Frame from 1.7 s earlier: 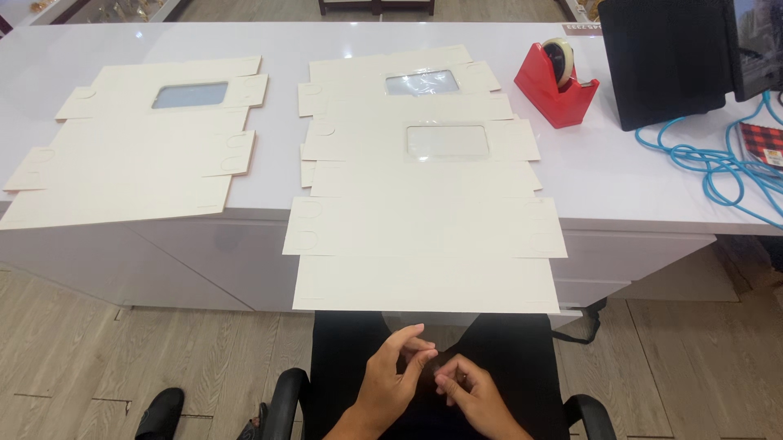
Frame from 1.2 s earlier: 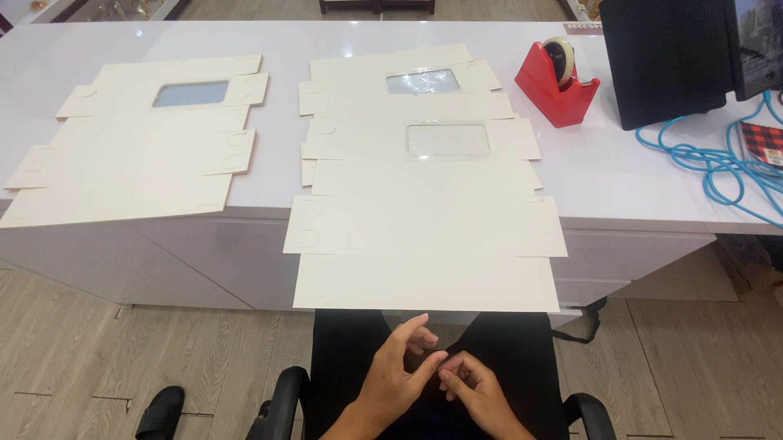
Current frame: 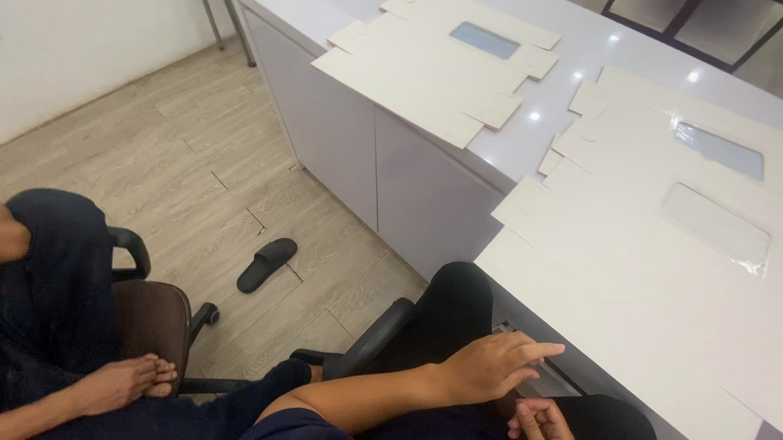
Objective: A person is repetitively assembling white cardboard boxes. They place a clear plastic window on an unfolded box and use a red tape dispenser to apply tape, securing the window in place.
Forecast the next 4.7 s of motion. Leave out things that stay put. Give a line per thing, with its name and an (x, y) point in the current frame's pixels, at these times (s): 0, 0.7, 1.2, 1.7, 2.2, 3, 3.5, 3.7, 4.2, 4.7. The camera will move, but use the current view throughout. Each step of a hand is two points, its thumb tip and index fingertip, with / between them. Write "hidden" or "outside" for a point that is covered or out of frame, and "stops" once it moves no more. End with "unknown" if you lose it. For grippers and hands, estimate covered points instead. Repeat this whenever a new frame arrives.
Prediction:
clear tape strip: hidden hidden hidden hidden hidden (724, 246) (715, 268) (746, 264) outside (714, 436)
left hand: (536, 373)/(560, 350) (540, 390)/(570, 366) (546, 408)/(582, 407) outside (583, 438)/(592, 439) (731, 208)/(756, 188) (719, 220)/(713, 190) (758, 222)/(761, 169) (570, 233)/(611, 227) (524, 199)/(555, 213)
right hand: (520, 406)/(517, 409) (527, 411)/(524, 414) (531, 415)/(533, 400) outside (548, 435)/(545, 437) (727, 288)/(724, 300) (711, 300)/(719, 318) (731, 304)/(738, 326) outside outside

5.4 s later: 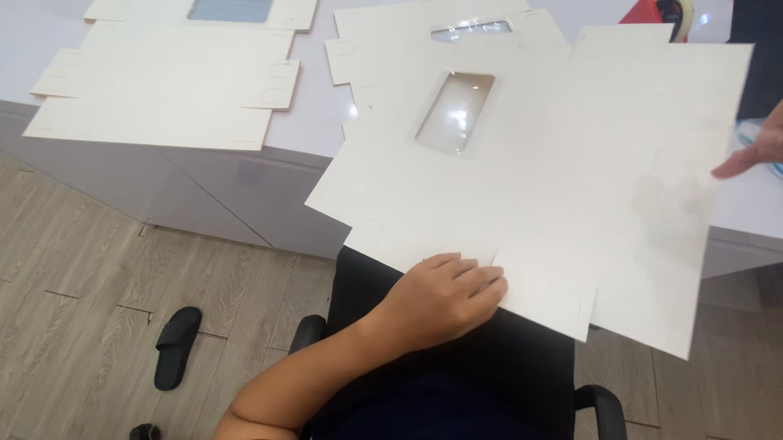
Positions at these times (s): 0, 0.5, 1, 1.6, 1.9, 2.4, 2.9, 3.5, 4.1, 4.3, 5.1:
white unfolded box with window: (538, 171) (512, 190) (508, 184) stops
clear tape strip: hidden hidden (504, 348) (454, 179) (453, 177) (447, 179) (450, 175) (449, 177) (446, 183) (444, 197) (450, 176)
left hand: (494, 299)/(495, 290) (540, 370)/(564, 271) (483, 347)/(499, 325) (425, 165)/(423, 175) (426, 168)/(423, 161) (418, 172)/(409, 160) (419, 167)/(416, 166) (419, 171)/(416, 176) (415, 177)/(410, 186) (411, 184)/(403, 192) (413, 161)/(413, 170)

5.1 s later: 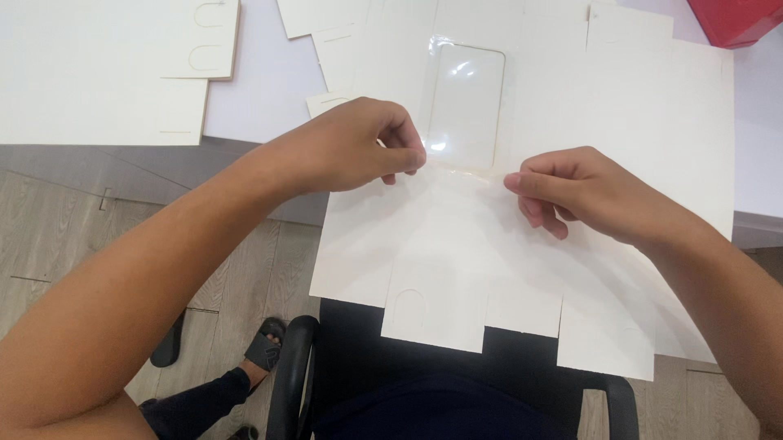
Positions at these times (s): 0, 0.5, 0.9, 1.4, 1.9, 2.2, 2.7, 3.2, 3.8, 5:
white unfolded box with window: (533, 165) (533, 165) (533, 165) (533, 165) (533, 165) (533, 165) (533, 165) (533, 165) (546, 221) (547, 205)
clear tape strip: (465, 172) (459, 175) (458, 174) (456, 172) (457, 172) (456, 174) (445, 172) (458, 171) (471, 241) (458, 246)
left hand: (414, 157)/(414, 167) (416, 164)/(406, 148) (415, 163)/(402, 147) (414, 162)/(401, 146) (409, 169)/(401, 147) (406, 165)/(396, 145) (398, 170)/(388, 143) (396, 165)/(381, 139) (434, 262)/(434, 219) (417, 239)/(420, 211)
right hand: (507, 178)/(544, 221) (498, 180)/(540, 208) (494, 181)/(548, 199) (492, 179)/(539, 194) (498, 183)/(527, 204) (500, 182)/(530, 209) (447, 159)/(484, 192) (515, 177)/(545, 200) (592, 304)/(589, 283) (518, 247)/(524, 211)

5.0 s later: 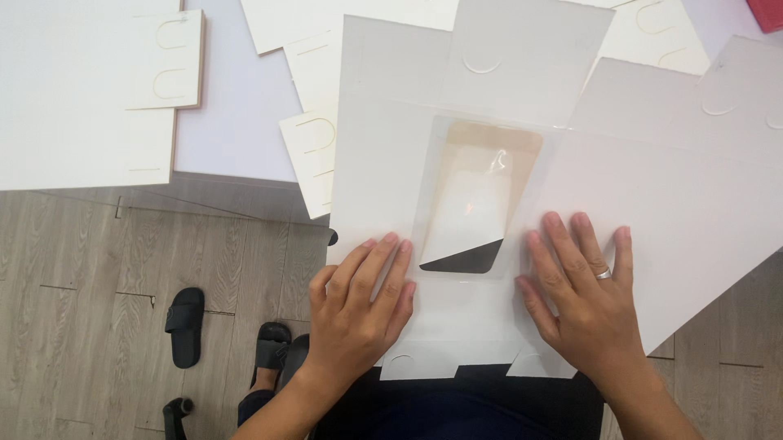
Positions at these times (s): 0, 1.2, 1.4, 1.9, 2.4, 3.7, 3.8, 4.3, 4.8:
white unfolded box with window: (557, 226) (560, 234) (541, 246) (534, 230) (583, 223) (534, 188) stops
clear tape strip: (455, 280) (456, 270) (455, 275) (447, 250) hidden hidden hidden hidden hidden
left hand: (408, 276)/(410, 247) (424, 260)/(415, 223) (421, 265)/(411, 224) (426, 259)/(414, 213) (532, 321)/(556, 266) (339, 83)/(330, 49) (336, 81)/(330, 49) stops
right hand: (524, 274)/(529, 239) (519, 263)/(519, 217) (601, 268)/(606, 210) (718, 327)/(720, 294) outside outside outside outside outside

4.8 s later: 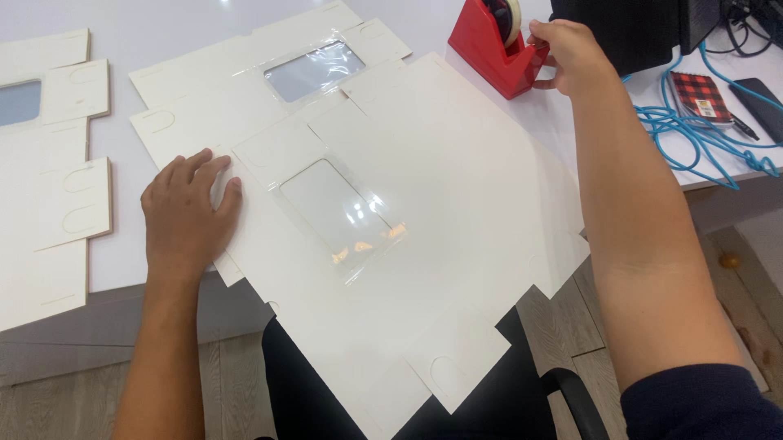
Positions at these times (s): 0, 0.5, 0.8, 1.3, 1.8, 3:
clear tape strip: (533, 44) (605, 52) (604, 78) (591, 87) (582, 101) outside
left hand: (232, 185)/(228, 164) (256, 164)/(260, 145) (533, 83)/(524, 112) (560, 44)/(578, 61) (547, 62)/(571, 82) outside
right hand: (527, 28)/(533, 34) (639, 52)/(647, 69) (629, 83)/(630, 106) (629, 113)/(629, 131) (606, 130)/(611, 144) outside

